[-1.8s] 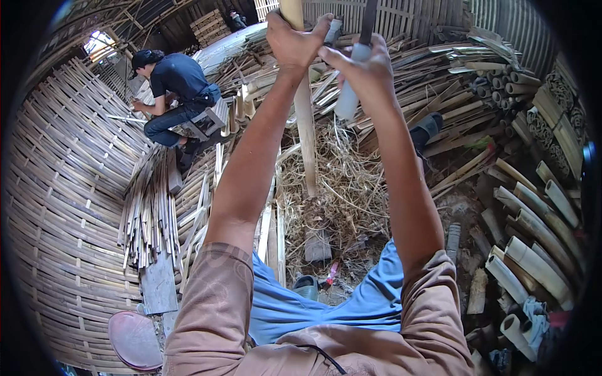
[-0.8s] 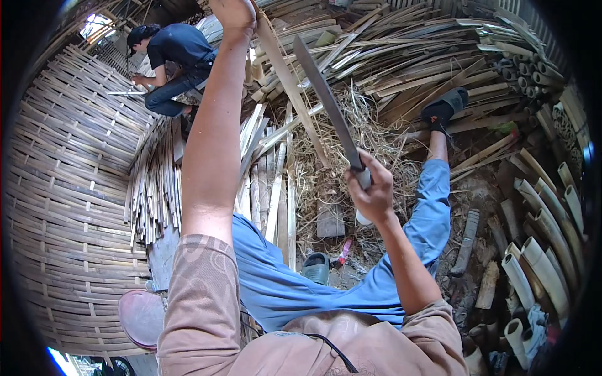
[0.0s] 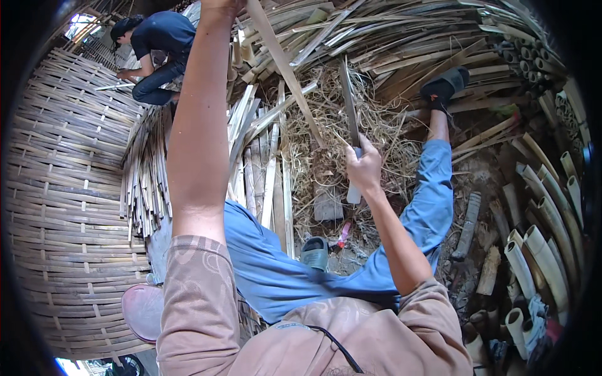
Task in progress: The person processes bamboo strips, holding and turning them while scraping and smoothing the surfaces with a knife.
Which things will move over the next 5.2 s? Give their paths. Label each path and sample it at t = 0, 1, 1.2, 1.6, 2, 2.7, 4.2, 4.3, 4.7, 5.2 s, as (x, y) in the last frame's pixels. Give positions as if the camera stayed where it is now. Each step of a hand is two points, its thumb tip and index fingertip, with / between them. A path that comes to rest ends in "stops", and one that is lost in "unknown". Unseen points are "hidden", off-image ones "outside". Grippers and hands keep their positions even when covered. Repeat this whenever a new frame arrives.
long knife with pale handle: (352, 127) (336, 177) (312, 144) (309, 148) (312, 151) (327, 174) (341, 173) (319, 162) (336, 171) (332, 172)
pale split bamboo strip: (273, 47) (259, 52) (250, 51) (218, 48) (222, 59) (241, 70) (234, 85) (211, 81) (238, 91) (220, 86)
left hand: outside outside outside outside outside (161, 2)/outside (128, 29)/(124, 23) (114, 34)/(112, 23) (121, 32)/(121, 24) (109, 47)/(107, 34)
right hand: (345, 150)/(347, 134) (339, 191)/(340, 190) (320, 180)/(321, 172) (319, 179)/(319, 177) (317, 175)/(318, 172) (328, 186)/(330, 187) (336, 185)/(336, 185) (327, 180)/(327, 180) (334, 184)/(334, 187) (332, 188)/(334, 191)

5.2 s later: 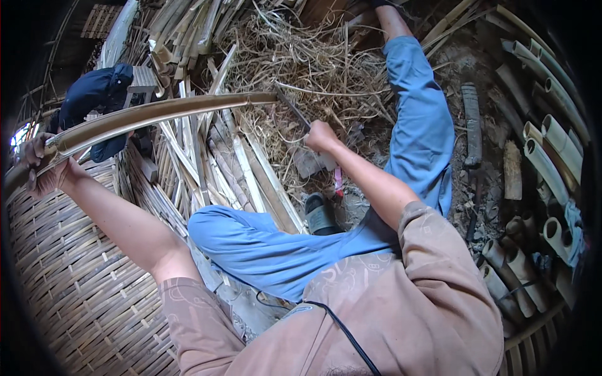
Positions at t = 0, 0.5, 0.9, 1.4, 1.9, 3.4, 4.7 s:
long knife with pale handle: (303, 122) (303, 130) (302, 129) (253, 126) (249, 121) (185, 78) hidden
pale split bamboo strip: (136, 117) (134, 123) (118, 124) (102, 123) (88, 106) (82, 60) (84, 10)
left hand: (31, 175)/(24, 168) (39, 167)/(39, 166) (41, 157)/(40, 138) (24, 166)/(31, 154) unknown
right hand: (310, 140)/(314, 140) (309, 147)/(313, 140) (308, 143)/(312, 127) (256, 134)/(258, 140) (254, 131)/(254, 135) (184, 82)/(191, 88) unknown

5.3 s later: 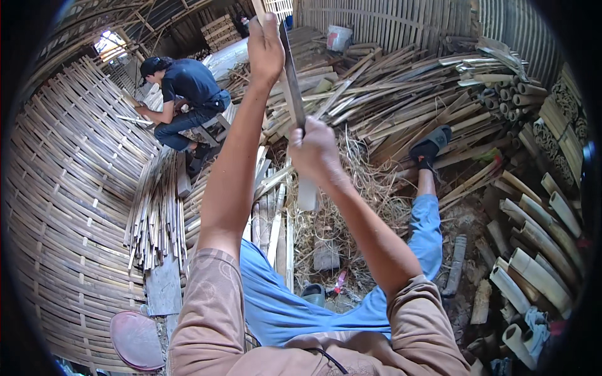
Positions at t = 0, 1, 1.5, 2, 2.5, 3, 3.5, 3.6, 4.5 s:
long knife with pale handle: (296, 108) (347, 240) (327, 226) (316, 215) (328, 218) (324, 218) (315, 223) (322, 220) (321, 226)
pale split bamboo strip: (279, 70) (220, 144) (226, 170) (225, 178) (224, 180) (220, 178) (220, 176) (219, 176) (227, 154)
left hand: (270, 16)/(279, 21) (157, 96)/(163, 95) (144, 127)/(143, 137) (135, 138)/(133, 157) (139, 138)/(138, 154) (138, 140)/(139, 149) (135, 144)/(136, 146) (136, 141)/(136, 143) (221, 134)/(212, 138)
right hand: (304, 128)/(304, 133) (347, 253)/(347, 257) (322, 235)/(321, 234) (322, 230)/(322, 230) (330, 230)/(330, 232) (324, 227)/(323, 228) (312, 233)/(314, 235) (317, 232)/(317, 235) (323, 234)/(323, 236)

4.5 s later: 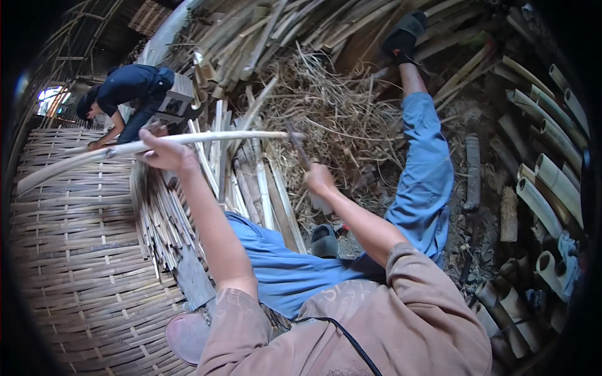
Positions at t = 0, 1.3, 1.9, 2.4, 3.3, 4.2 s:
long knife with pale handle: (306, 162) (333, 151) (334, 150) (330, 153) (318, 166) (288, 162)
pale split bamboo strip: (160, 142) (142, 144) (170, 159) (194, 178) (163, 147) (165, 148)
left hand: (141, 129)/(140, 136) (118, 123)/(115, 130) (173, 163)/(171, 143) (215, 177)/(225, 161) (93, 171)/(92, 156) (91, 130)/(96, 139)
right hand: (310, 170)/(312, 171) (336, 164)/(338, 163) (337, 164)/(340, 164) (334, 166)/(335, 166) (329, 181)/(333, 181) (293, 179)/(295, 181)

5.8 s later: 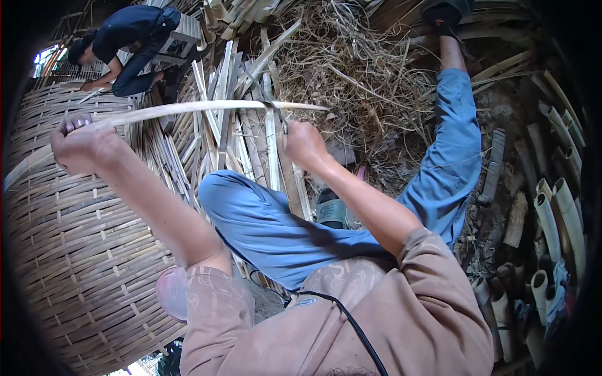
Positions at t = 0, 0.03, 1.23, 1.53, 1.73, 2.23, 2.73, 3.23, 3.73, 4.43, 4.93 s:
long knife with pale handle: (277, 113) (284, 109) (285, 112) (283, 110) (300, 113) (281, 120) (308, 117) (349, 137) (363, 140) (366, 135) (361, 134)
pale split bamboo strip: (155, 113) (158, 113) (162, 118) (160, 126) (161, 127) (157, 134) (161, 132) (152, 144) (181, 149) hidden hidden
left hand: (67, 128)/(69, 142) (67, 127)/(70, 141) (66, 148)/(59, 145) (66, 165)/(58, 160) (68, 171)/(58, 164) (63, 191)/(53, 184) (72, 182)/(58, 174) (80, 178)/(71, 170) (131, 226)/(134, 216) (260, 44)/(250, 33) (397, 22)/(391, 13)
right hand: (290, 137)/(291, 138) (292, 134)/(294, 134) (295, 139)/(300, 139) (297, 138)/(297, 137) (308, 134)/(308, 138) (304, 137)/(306, 139) (309, 142)/(314, 140) (355, 154)/(359, 154) (342, 152)/(347, 148) (364, 151)/(363, 143) (364, 153)/(368, 143)

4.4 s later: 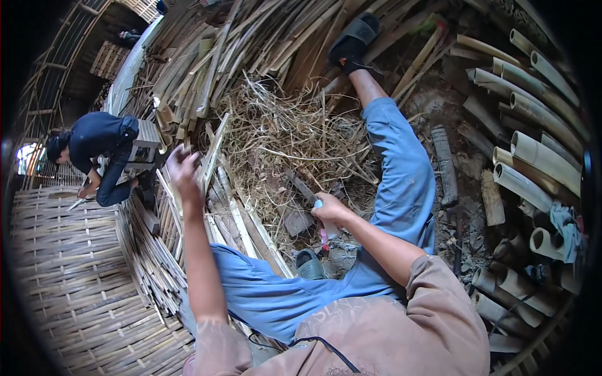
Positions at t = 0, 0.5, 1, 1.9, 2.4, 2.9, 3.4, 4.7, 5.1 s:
long knife with pale handle: (309, 196) (304, 197) (306, 194) (308, 192) (309, 191) (310, 189) (311, 190) (270, 189) (235, 164)
brown split bamboo strip: hidden (312, 48) (309, 31) (102, 109) (61, 257) (77, 247) (116, 216) (105, 190) (107, 197)
left hand: (188, 158)/(180, 148) (306, 75)/(298, 68) (293, 66)/(293, 69) (148, 90)/(136, 95) (104, 199)/(96, 210) (127, 197)/(110, 207) (125, 194)/(121, 192) (119, 173)/(112, 162) (118, 181)/(109, 173)
right hand: (311, 211)/(310, 203) (311, 213)/(313, 202) (313, 211)/(315, 202) (316, 207)/(316, 196) (319, 203)/(318, 197) (321, 203)/(319, 196) (318, 204)/(319, 194) (275, 196)/(274, 184) (246, 193)/(247, 183)

